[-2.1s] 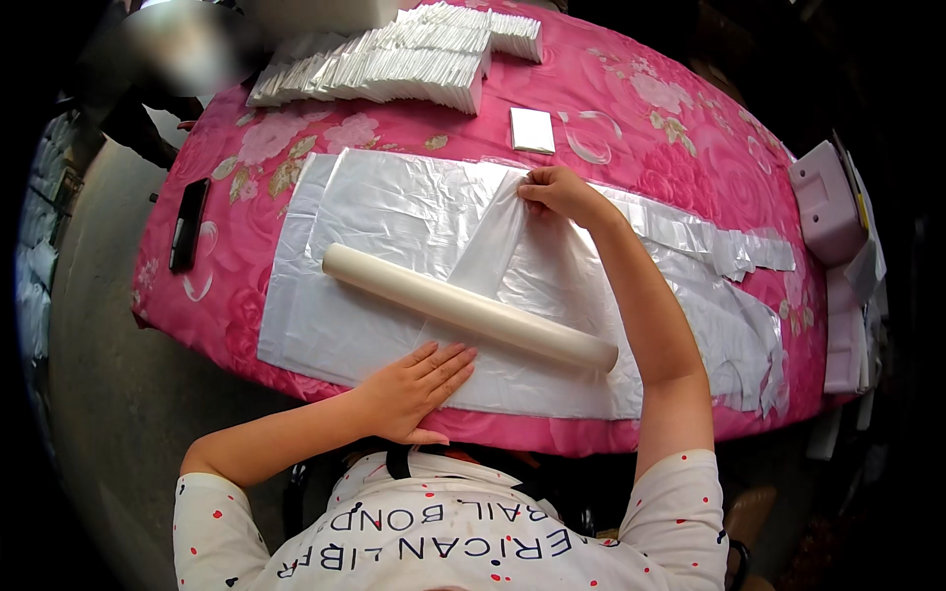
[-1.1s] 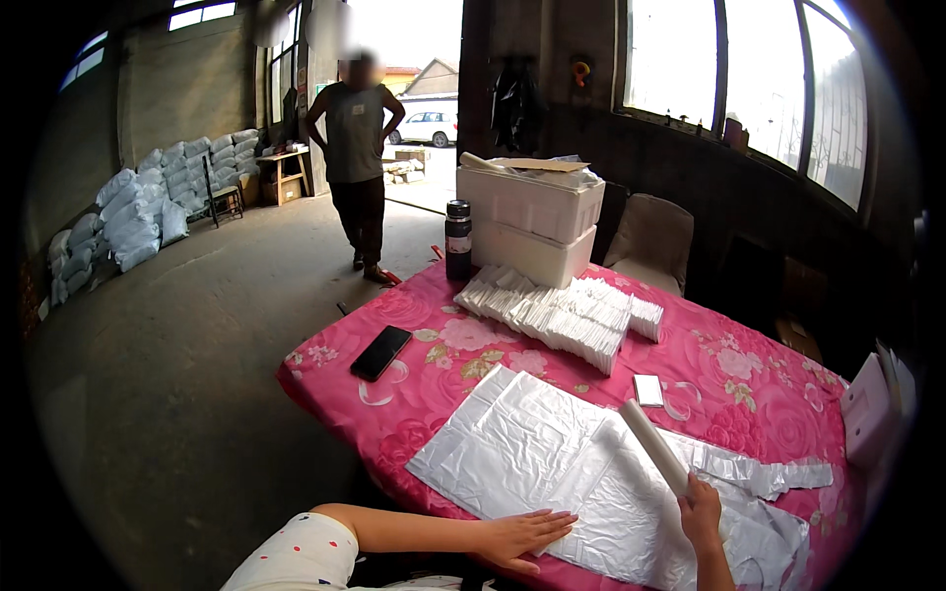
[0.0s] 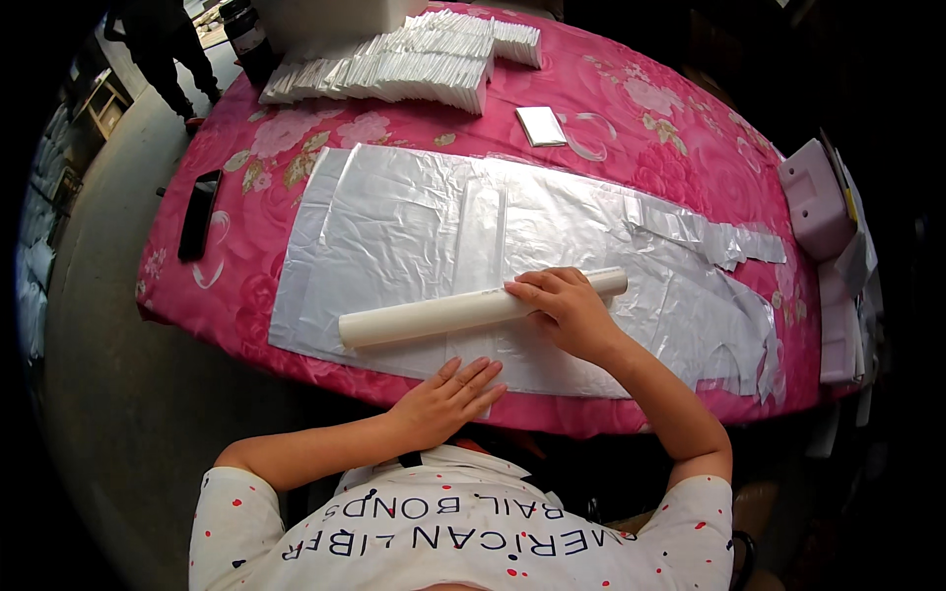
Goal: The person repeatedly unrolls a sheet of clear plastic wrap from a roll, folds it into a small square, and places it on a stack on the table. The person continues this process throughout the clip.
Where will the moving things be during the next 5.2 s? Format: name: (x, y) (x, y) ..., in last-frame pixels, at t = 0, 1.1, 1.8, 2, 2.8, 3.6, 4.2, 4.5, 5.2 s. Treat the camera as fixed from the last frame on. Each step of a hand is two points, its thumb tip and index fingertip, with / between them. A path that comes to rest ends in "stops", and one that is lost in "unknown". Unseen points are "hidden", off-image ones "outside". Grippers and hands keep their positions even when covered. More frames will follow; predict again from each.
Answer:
cream plastic tube roller: (485, 307) (492, 188) stops
translucent plastic bag: (476, 273) (477, 294) (479, 301) (478, 299) (479, 291) (479, 308) (480, 308) (482, 267) (481, 267)
left hand: (470, 413)/(496, 385) (443, 399)/(469, 370) (446, 351)/(473, 318) (446, 349)/(473, 313) unknown
right hand: (537, 312)/(511, 283) (502, 342)/(477, 324) (500, 337)/(486, 320) (503, 334)/(486, 318) (502, 323)/(489, 311) (507, 334)/(490, 314) (503, 327)/(493, 314) (497, 295)/(500, 305) (501, 318)/(517, 296)

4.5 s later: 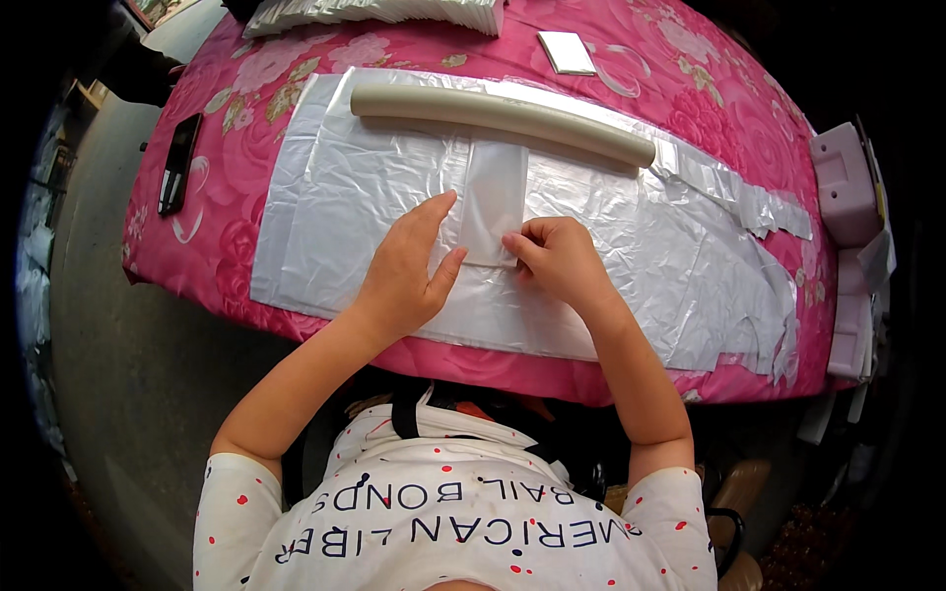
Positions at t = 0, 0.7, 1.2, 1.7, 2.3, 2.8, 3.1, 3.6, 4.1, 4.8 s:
translucent plastic bag: (494, 207) (492, 207) (494, 206) (487, 259) (481, 288) (480, 292) (482, 284) (480, 252) (497, 258) (455, 254)
left hand: (467, 257)/(461, 202) (497, 311)/(488, 235) (465, 272)/(477, 244) (460, 329)/(474, 309) (451, 329)/(467, 313) (448, 330)/(466, 314) (457, 328)/(468, 295) (460, 271)/(427, 205) (519, 319)/(482, 210) (394, 377)/(403, 355)
right hand: (510, 239)/(513, 251) (513, 266)/(532, 241) (524, 242)/(505, 210) (514, 288)/(492, 277) (511, 323)/(503, 307) (512, 326)/(504, 308) (516, 304)/(506, 292) (504, 259)/(514, 283) (505, 270)/(513, 285) (427, 276)/(433, 210)

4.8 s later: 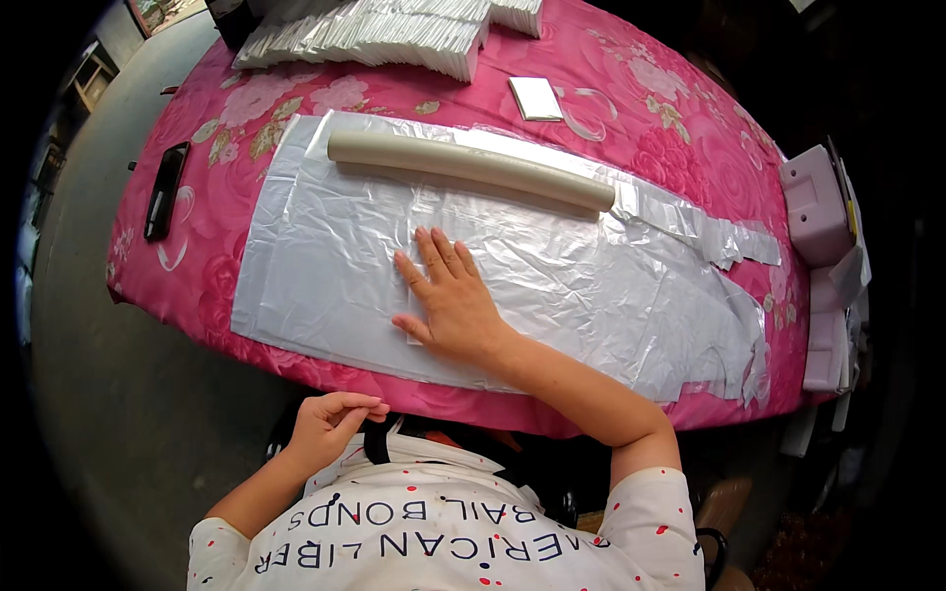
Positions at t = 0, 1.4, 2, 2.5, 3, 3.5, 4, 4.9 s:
cream plastic tube roller: (473, 164) (486, 189) (549, 275) (566, 308) (567, 311) (572, 312) (582, 312) (575, 317)
translucent plastic bag: (423, 295) (543, 98) stops
translucent plastic bag: (520, 266) (520, 266) (520, 266) (520, 266) (629, 308) (610, 302) (572, 292) (511, 254)
left hand: (366, 409)/(375, 390) (412, 383)/(421, 337) (546, 395)/(564, 324) (575, 425)/(574, 372) (574, 421)/(575, 374) (578, 423)/(577, 379) (574, 371)/(573, 361) (545, 324)/(562, 278)
right hand: (397, 316)/(403, 254) (577, 244)/(584, 217) (703, 327)/(717, 307) (657, 347)/(674, 315) (685, 342)/(699, 319) (728, 343)/(731, 336) (547, 437)/(553, 415) (545, 436)/(566, 430)

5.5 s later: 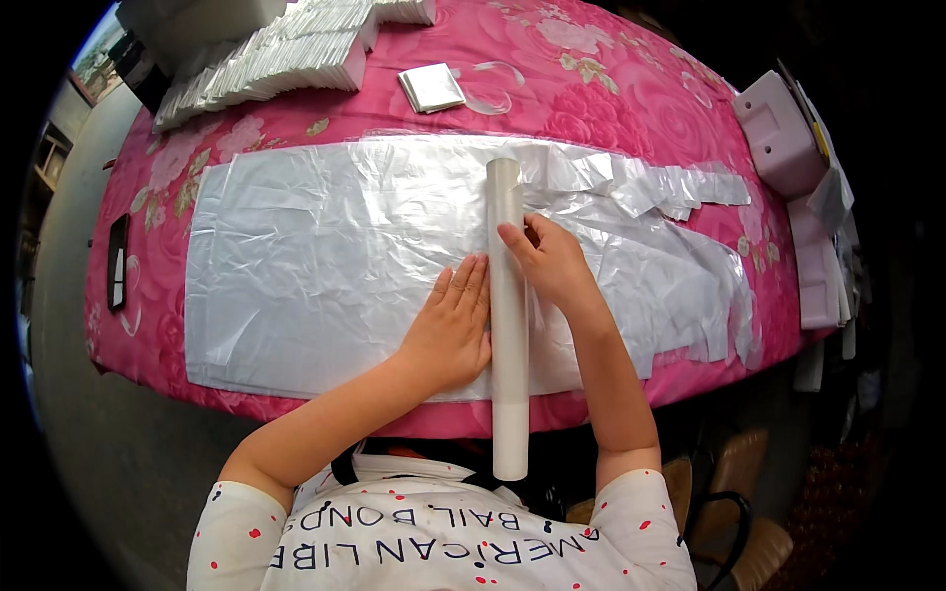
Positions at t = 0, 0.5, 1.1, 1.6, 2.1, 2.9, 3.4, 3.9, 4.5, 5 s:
cream plastic tube roller: (508, 313) (508, 313) (508, 313) (508, 313) (501, 311) (283, 313) (240, 311) (257, 304) (298, 313) (316, 317)
translucent plastic bag: (421, 259) (429, 257) (373, 244) (344, 263) (380, 248) (256, 285) (233, 244) (244, 235) (296, 251) (315, 264)
right hand: (501, 229)/(516, 235) (724, 168)/(711, 151) (200, 227)/(210, 204) (430, 282)/(420, 246) (514, 341)/(512, 295) (304, 330)/(282, 299) (217, 303)/(199, 265) (213, 252)/(237, 220) (257, 284)/(283, 249) (274, 312)/(301, 290)

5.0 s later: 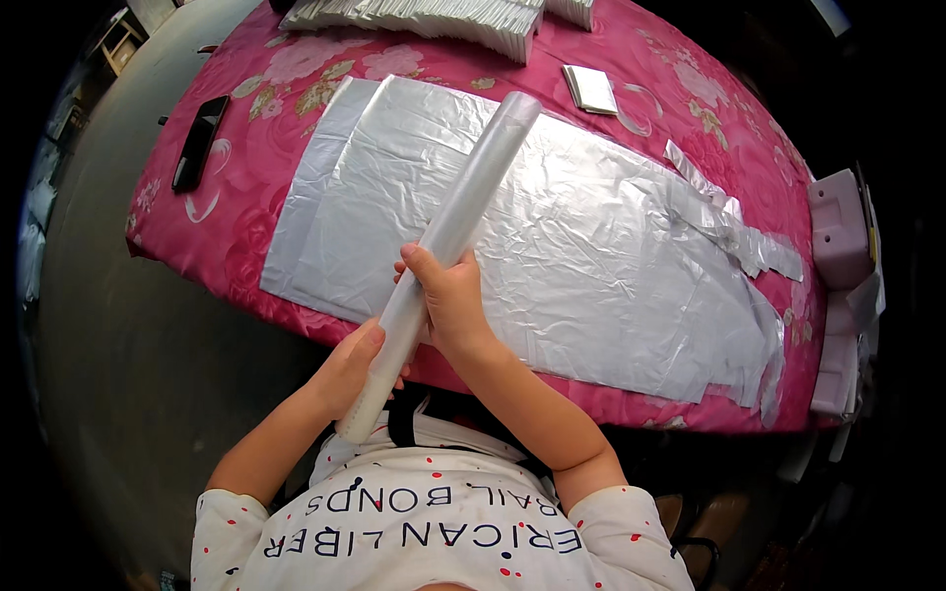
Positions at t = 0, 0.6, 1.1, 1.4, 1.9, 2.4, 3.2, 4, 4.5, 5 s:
cream plastic tube roller: (436, 259) (422, 332) (400, 367) (370, 416) (480, 297) (490, 288) (653, 193) (528, 145) (537, 144) (537, 144)
translucent plastic bag: (464, 207) (459, 284) (492, 269) (583, 246) (513, 248) (515, 236) (510, 236) (503, 262) (503, 286) (501, 284)
left hand: (376, 320)/(409, 335) (364, 395)/(394, 406) (366, 415)/(387, 412) (300, 463)/(317, 457) (427, 314)/(443, 265) (452, 417)/(484, 340) (459, 421)/(492, 359) (470, 400)/(505, 377) (447, 395)/(477, 379) (465, 335)/(487, 297)
right hand: (411, 239)/(431, 227) (548, 185)/(539, 189) (579, 176)/(578, 190) (667, 175)/(664, 182) (582, 147)/(578, 155) (563, 144)/(561, 145) (662, 240)/(673, 204) (556, 172)/(549, 132) (510, 353)/(477, 321) (522, 322)/(507, 299)

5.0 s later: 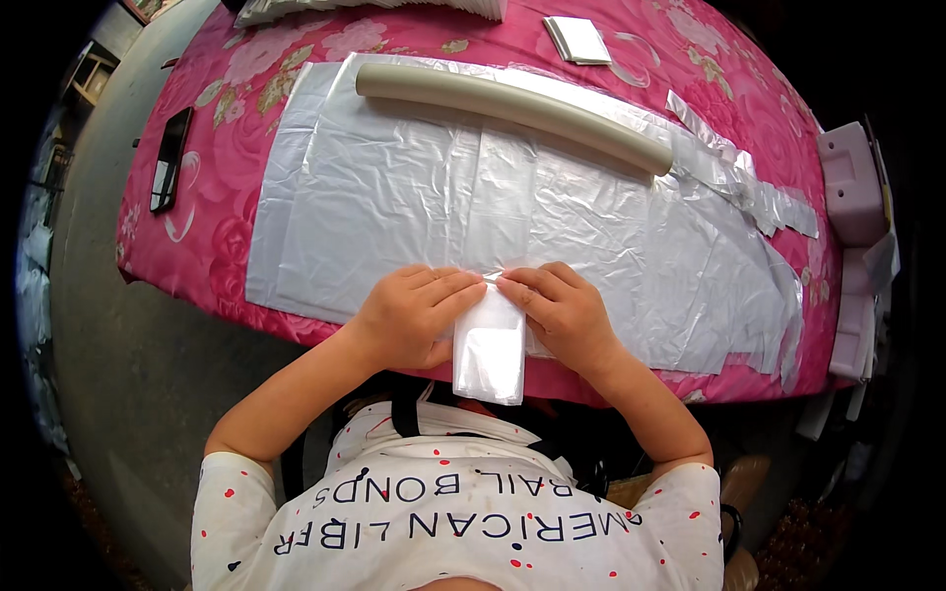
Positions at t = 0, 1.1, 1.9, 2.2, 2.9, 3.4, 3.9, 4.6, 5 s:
translucent plastic bag: (495, 266) (504, 197) (500, 278) (503, 246) (528, 250) (513, 260) (394, 309) (588, 28) (589, 38)
left hand: (462, 323)/(481, 281) (488, 289)/(497, 229) (460, 323)/(484, 299) (472, 283)/(468, 220) (536, 290)/(523, 202) (538, 302)/(512, 195) (385, 377)/(399, 371) (599, 534)/(652, 531) outside
right hand: (523, 303)/(503, 281) (522, 256)/(508, 216) (526, 315)/(511, 298) (531, 264)/(527, 266) (531, 244)/(534, 262) (550, 271)/(564, 256) (378, 333)/(374, 275) (608, 41)/(604, 45) (603, 68)/(617, 60)

